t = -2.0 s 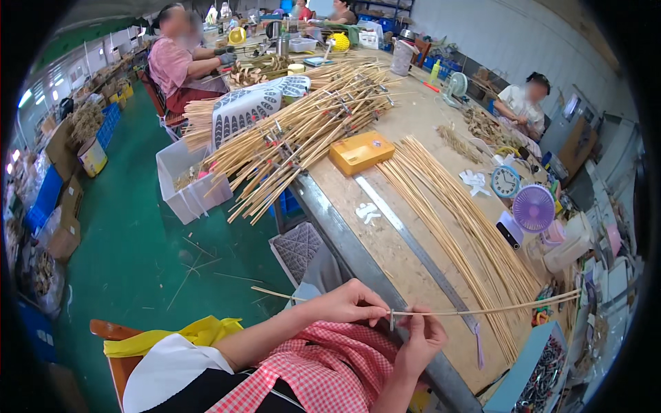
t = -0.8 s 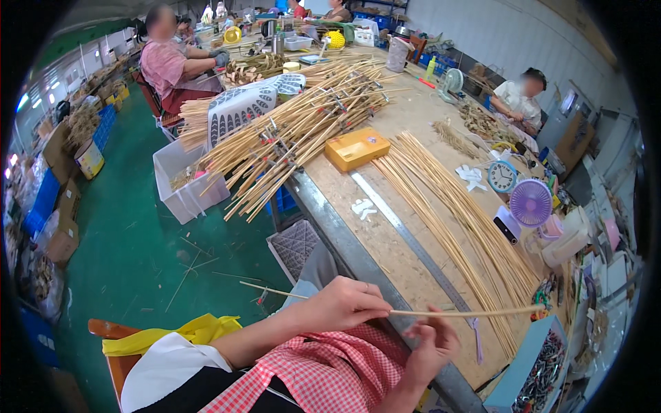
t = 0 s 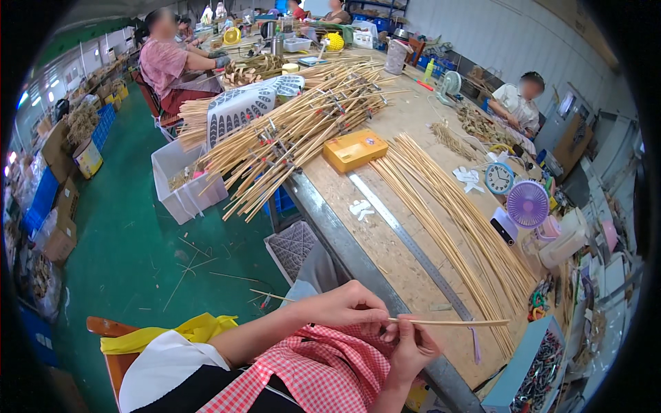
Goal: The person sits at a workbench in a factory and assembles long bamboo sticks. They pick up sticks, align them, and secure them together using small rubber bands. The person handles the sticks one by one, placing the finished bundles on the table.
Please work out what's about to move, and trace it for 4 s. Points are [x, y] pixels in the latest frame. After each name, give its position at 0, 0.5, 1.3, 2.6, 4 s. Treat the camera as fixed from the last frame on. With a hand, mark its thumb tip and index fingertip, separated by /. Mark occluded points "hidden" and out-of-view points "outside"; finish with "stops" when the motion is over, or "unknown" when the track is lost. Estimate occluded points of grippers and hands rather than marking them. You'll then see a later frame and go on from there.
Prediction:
clipped bamboo stick bundle: [384, 320] [382, 315] [364, 294] [331, 288] [313, 268]
left hand: [385, 319]/[385, 321] [381, 315]/[378, 320] [365, 297]/[360, 301] [376, 293]/[377, 288] [353, 264]/[352, 261]
right hand: [400, 319]/[400, 317] [397, 319]/[396, 315] [524, 369]/[527, 367] [531, 377]/[536, 382] [541, 360]/[543, 357]

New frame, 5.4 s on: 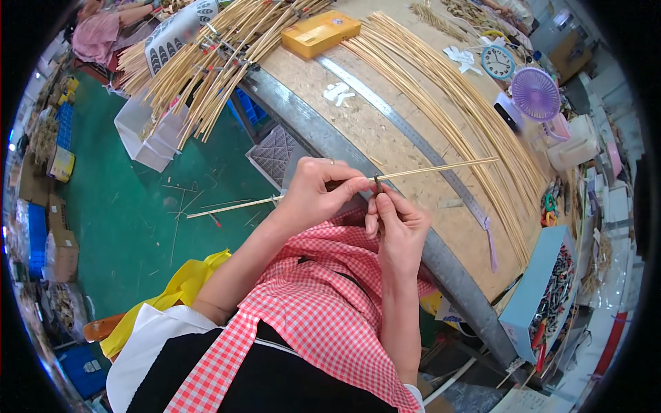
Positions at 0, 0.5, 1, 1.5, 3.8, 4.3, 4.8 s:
clipped bamboo stick bundle: [346, 186] [378, 212] [383, 195] [236, 50] hidden hidden hidden
small metal clip: [378, 186] [413, 221] [402, 213] hidden hidden hidden hidden
left hand: [362, 182]/[362, 181] [371, 192]/[375, 201] [311, 164]/[312, 161] [246, 64]/[250, 58] unknown
right hand: [380, 195]/[373, 184] [449, 209]/[436, 205] [520, 248]/[515, 239] [511, 245]/[508, 234] unknown

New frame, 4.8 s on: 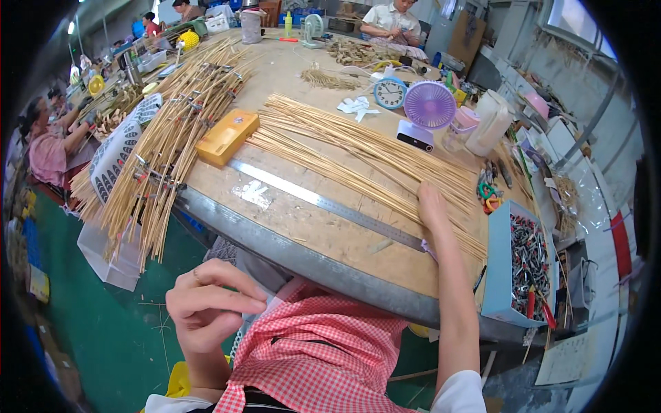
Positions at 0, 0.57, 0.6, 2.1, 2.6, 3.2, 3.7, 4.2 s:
bamboo stick bundle: hidden [327, 133] [318, 141] [228, 221] [212, 199] [212, 197] [216, 216] [228, 219]
single bamboo stick: hidden hidden hidden hidden hidden hidden [356, 151] [266, 184]
left hand: [243, 326]/[255, 303] [274, 267]/[281, 250] [276, 263]/[283, 243] [245, 237]/[254, 232] [251, 245]/[260, 242] [258, 250]/[265, 248] [250, 250]/[257, 247] [259, 249]/[268, 247]
right hand: [424, 195]/[423, 192] [402, 228]/[400, 231] [390, 246]/[387, 249] [330, 293]/[328, 292] [325, 304]/[323, 301] [418, 211]/[421, 208] [426, 202]/[427, 200] [370, 271]/[368, 263]

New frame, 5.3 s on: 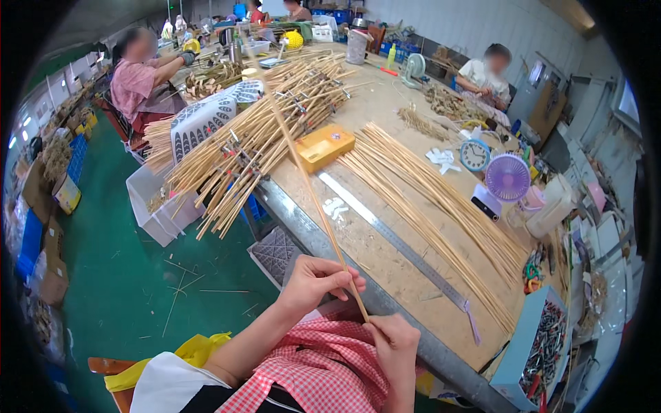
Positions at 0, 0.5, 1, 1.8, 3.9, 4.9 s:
bamboo stick bundle: [320, 209] [403, 268] [564, 226] [527, 235] [449, 214] [433, 209]
left hand: [348, 276]/[355, 275] [391, 286]/[401, 274] [439, 334]/[444, 327] [428, 301]/[430, 294] [364, 282]/[372, 287] [355, 280]/[361, 287]
right hand: [370, 326]/[374, 320] [392, 332]/[391, 332] [480, 301]/[477, 300] [455, 279]/[452, 278] [532, 352]/[536, 352] [545, 353]/[548, 354]

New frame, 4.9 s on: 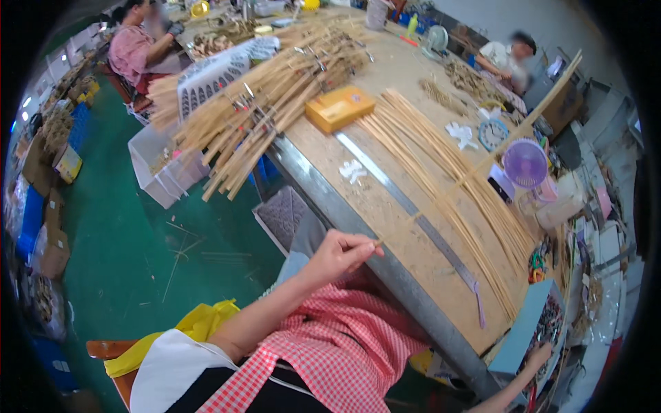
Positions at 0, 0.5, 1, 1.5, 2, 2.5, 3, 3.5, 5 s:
bamboo stick bundle: [460, 181] [461, 200] [465, 225] [466, 230] [470, 235] [483, 249] [471, 264] [436, 284] [420, 197]
small metal clip: hidden hidden [424, 262] [421, 262] [408, 269] [396, 283] [362, 278] [325, 271] hidden
left hand: [374, 248]/[379, 255] [378, 254]/[381, 260] [386, 267]/[391, 272] [388, 270]/[393, 275] [386, 277]/[386, 286] [372, 269]/[381, 263] [415, 273]/[418, 267] [391, 282]/[397, 276] [360, 243]/[355, 249]
right hand: [539, 345]/[541, 347] [535, 317]/[541, 311] [428, 271]/[429, 268] [424, 273]/[427, 269] [453, 261]/[454, 245] [431, 263]/[430, 256] [374, 273]/[373, 267] [447, 283]/[442, 279] [525, 353]/[526, 350]

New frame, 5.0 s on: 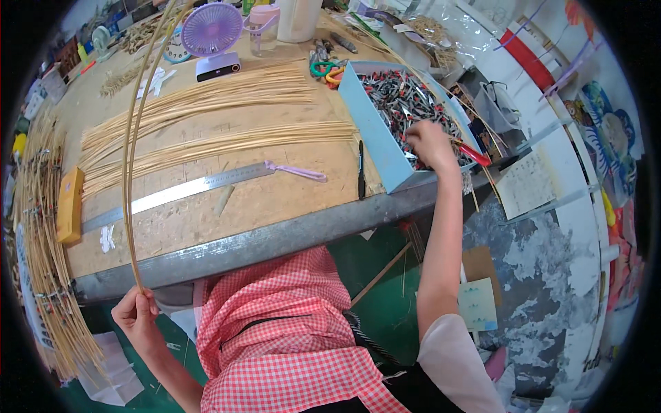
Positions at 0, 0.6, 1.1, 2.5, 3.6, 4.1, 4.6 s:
bamboo stick bundle: [128, 201] [135, 227] [163, 226] [203, 257] [202, 268] [228, 213] [228, 209]
small metal clip: hidden [403, 112] [188, 253] [211, 261] [226, 241] [218, 254] [217, 251]
left hand: [142, 292]/[150, 295] [144, 295]/[152, 296] [160, 290]/[165, 286] [112, 274]/[113, 257] unknown
right hand: [408, 139]/[407, 135] [414, 122]/[413, 120] [196, 256]/[182, 246] [209, 231]/[209, 234] [224, 208]/[224, 214] [220, 221]/[215, 227] [221, 216]/[216, 222]

